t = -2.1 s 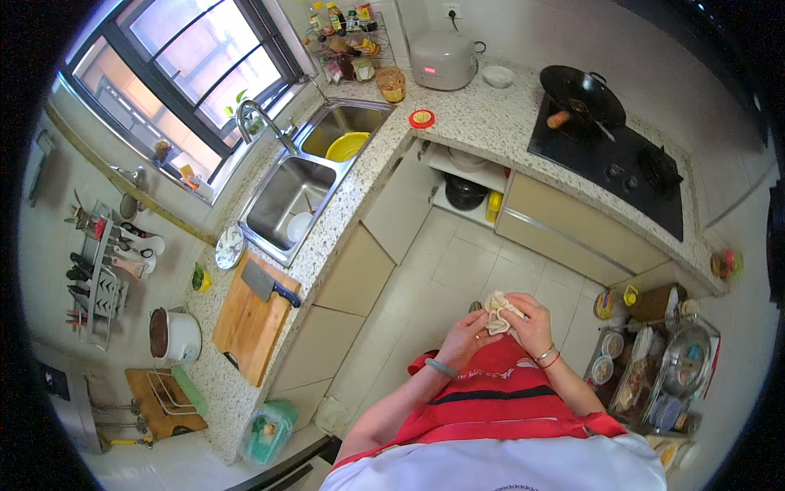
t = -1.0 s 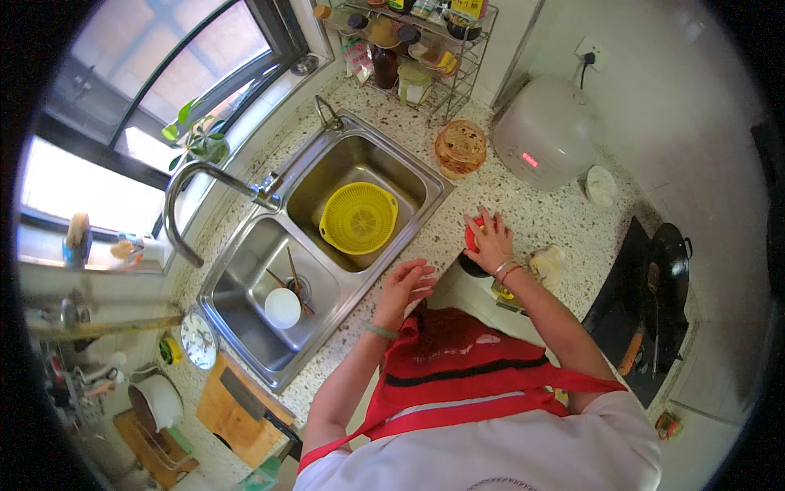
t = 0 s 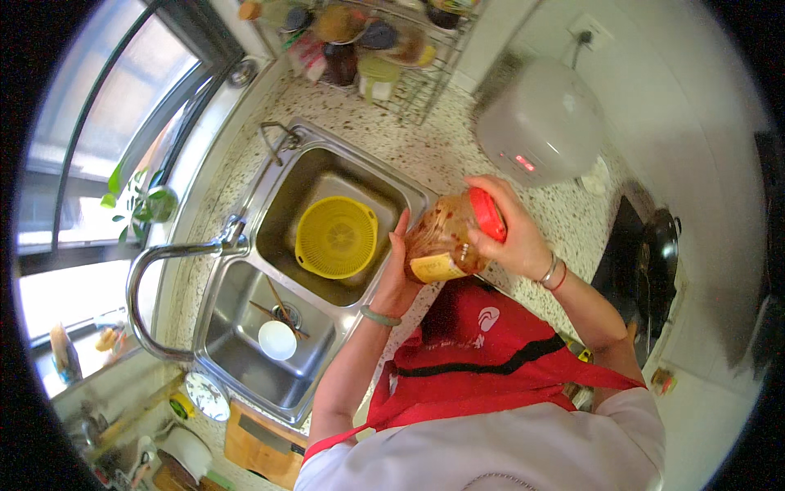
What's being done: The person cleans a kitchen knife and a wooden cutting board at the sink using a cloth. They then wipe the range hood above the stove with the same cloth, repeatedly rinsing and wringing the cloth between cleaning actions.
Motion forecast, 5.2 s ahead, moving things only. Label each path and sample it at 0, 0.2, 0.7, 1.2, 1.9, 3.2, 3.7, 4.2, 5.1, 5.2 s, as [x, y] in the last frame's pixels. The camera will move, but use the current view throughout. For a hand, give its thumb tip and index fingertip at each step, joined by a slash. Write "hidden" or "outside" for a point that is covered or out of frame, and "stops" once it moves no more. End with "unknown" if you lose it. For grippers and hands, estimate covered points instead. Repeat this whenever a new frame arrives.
pale yellow cleaning cloth: [541, 263] [541, 263] [541, 263] [541, 263] [541, 263] [541, 263] [541, 263] [541, 263] [352, 294] [312, 269]
red jar lid with yellow center: [488, 215] [531, 274] [585, 444] outside outside hidden hidden hidden hidden hidden
clear jar of chili sauce: [444, 239] [478, 272] [553, 413] [558, 477] [587, 480] outside hidden hidden hidden hidden
left hand: [393, 230]/[415, 213] [439, 247]/[466, 236] [552, 381]/[563, 381] [567, 455]/[566, 455] [597, 462]/[589, 468] [590, 468]/[587, 468] [590, 428]/[592, 424] [499, 422]/[502, 412] [296, 439]/[293, 433] [288, 430]/[286, 423]
right hand: [473, 233]/[474, 182] [511, 291]/[524, 237] [552, 453]/[588, 433] outside outside outside [629, 423]/[627, 414] [535, 319]/[542, 294] [331, 268]/[326, 270] [280, 248]/[286, 250]

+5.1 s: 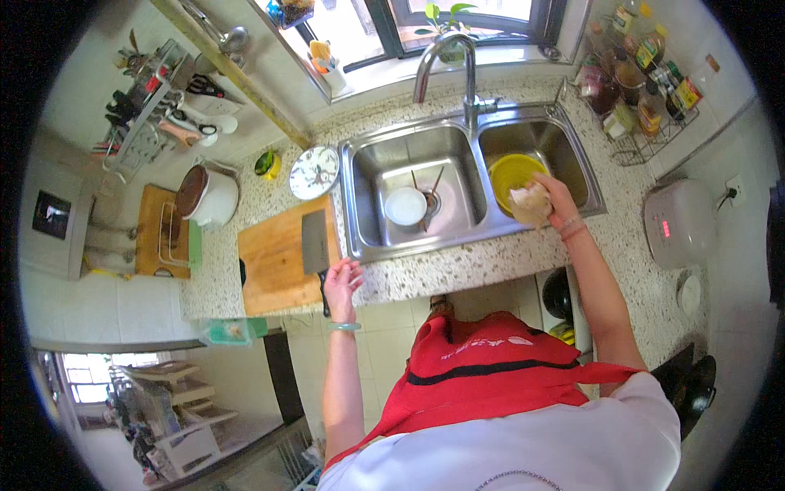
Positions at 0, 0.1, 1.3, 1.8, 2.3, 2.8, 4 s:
pale yellow cleaning cloth: [529, 205] [515, 172] [426, 151] [402, 185] [395, 192] [394, 197] [422, 165]
cleaver with black handle: [316, 252] [316, 252] [348, 232] [410, 166] stops
left hand: [345, 265]/[348, 260] [354, 249]/[358, 245] [367, 274]/[362, 270] [419, 205]/[413, 207] [416, 208]/[409, 207] [416, 211]/[410, 211] [410, 194]/[402, 200]
right hand: [540, 173]/[531, 174] [516, 139]/[513, 146] [431, 138]/[424, 136] [412, 180]/[401, 171] [406, 187]/[395, 178] [406, 187]/[396, 178] [425, 163]/[420, 153]

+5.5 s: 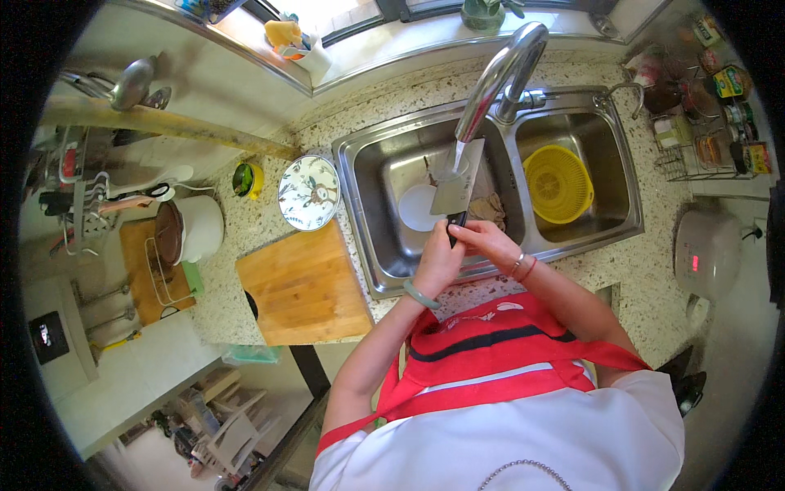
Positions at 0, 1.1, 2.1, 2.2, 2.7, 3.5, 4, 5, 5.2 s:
cleaver with black handle: [456, 187] [444, 204] [246, 160] [173, 143] [49, 218] [64, 211] hidden hidden hidden
wooden cutting board with black handle: [303, 285] [303, 285] [303, 285] [303, 285] [303, 285] [303, 285] [303, 285] [304, 309] [298, 325]
left hand: [463, 234]/[450, 224] [365, 303]/[369, 287] [219, 295]/[229, 257] [210, 295]/[220, 257] [161, 286]/[170, 256] [203, 289]/[213, 270] [256, 315]/[257, 304] [257, 344]/[268, 338] [239, 364]/[254, 350]
right hand: [455, 227]/[449, 237] [479, 256]/[493, 245] [336, 286]/[348, 258] [269, 288]/[279, 255] unknown

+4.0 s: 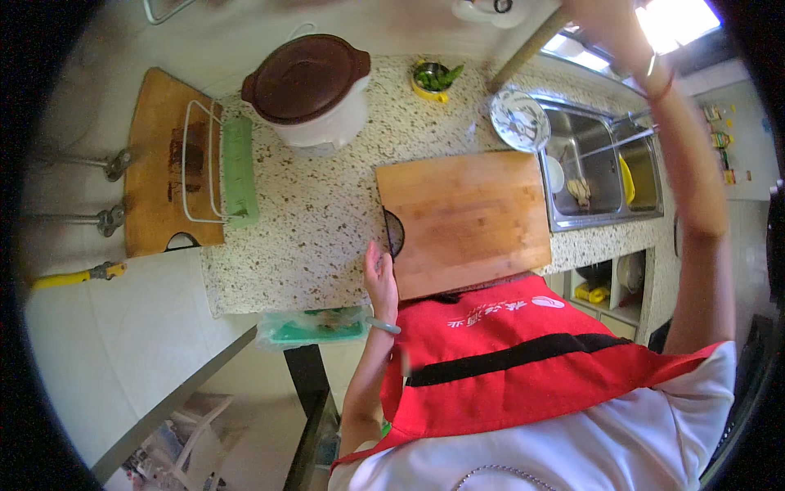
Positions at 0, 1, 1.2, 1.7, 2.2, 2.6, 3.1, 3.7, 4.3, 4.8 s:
pale yellow cleaning cloth: [578, 190] [578, 190] [578, 190] [578, 190] [580, 211] [602, 179] [619, 191] [638, 185] [616, 186] [602, 187]
wooden cutting board with black handle: [464, 223] [481, 252] [492, 265] [578, 215] [614, 201] [619, 194] [627, 194] [625, 200] [622, 194] [629, 198]
left hand: [400, 247]/[389, 233] [424, 286]/[429, 281] [458, 308]/[447, 290] [638, 243]/[611, 216] [646, 208]/[634, 197] [647, 201]/[641, 192] [660, 205]/[649, 192] [655, 212]/[646, 200] [654, 214]/[641, 199] [665, 207]/[649, 193]
right hand: [548, 17]/[542, 2] [560, 235]/[558, 249] [568, 243]/[559, 249] [612, 203]/[604, 204] [576, 217]/[575, 206] [611, 174]/[603, 169] [620, 188]/[621, 175] [639, 174]/[639, 159] [652, 187]/[655, 170] [607, 176]/[604, 168]

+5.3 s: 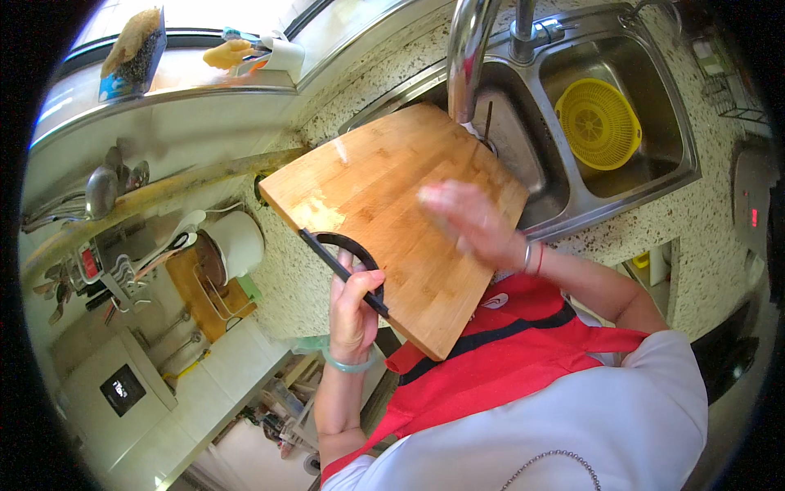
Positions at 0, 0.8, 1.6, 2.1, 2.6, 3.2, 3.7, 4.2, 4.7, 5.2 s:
pale yellow cleaning cloth: [456, 233] [437, 200] [480, 219] [514, 195] [501, 168] [482, 136] [475, 134] [470, 138] [481, 153] [488, 142]
wooden cutting board with black handle: [399, 223] [396, 225] [367, 252] [405, 272] [409, 255] [404, 246] stops
left hand: [378, 271]/[369, 240] [376, 257]/[373, 239] [349, 296]/[344, 257] [348, 337]/[352, 306] [357, 295]/[363, 293] [351, 290]/[350, 290] [336, 282]/[336, 289] [485, 153]/[470, 131] [490, 164]/[484, 175] [473, 139]/[466, 135]
right hand: [454, 218]/[434, 195] [441, 183]/[424, 170] [480, 206]/[457, 186] [480, 164]/[486, 181] [462, 195]/[478, 200] [482, 124]/[477, 115] [476, 117]/[483, 114] [482, 128]/[476, 112] [486, 153]/[463, 140] [470, 154]/[472, 146]

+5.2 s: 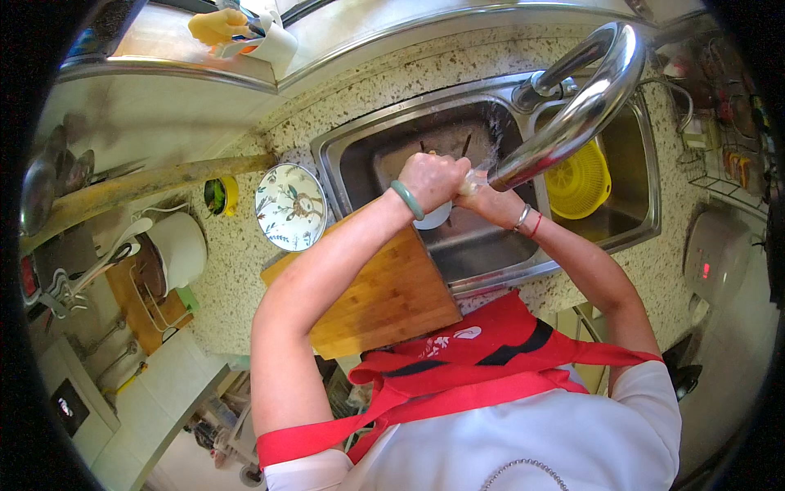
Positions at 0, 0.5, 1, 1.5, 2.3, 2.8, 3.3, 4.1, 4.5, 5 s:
pale yellow cleaning cloth: [471, 184] [462, 191] [462, 202] [481, 235] [517, 266] [613, 447] [635, 452] [709, 411] hidden hidden
left hand: [457, 179]/[450, 175] [460, 186]/[453, 180] [460, 195]/[463, 219] [481, 220]/[485, 239] [501, 230]/[502, 224] [649, 389]/[651, 372] [656, 449]/[660, 445] [708, 414]/[703, 413] [703, 407]/[696, 406] [700, 390]/[694, 392]
right hand: [452, 194]/[454, 186] [460, 199]/[466, 210] [587, 88]/[586, 76] [489, 241]/[493, 206] [535, 295]/[547, 264] [630, 454]/[632, 441] [622, 457]/[637, 451] [706, 414]/[708, 413] unknown

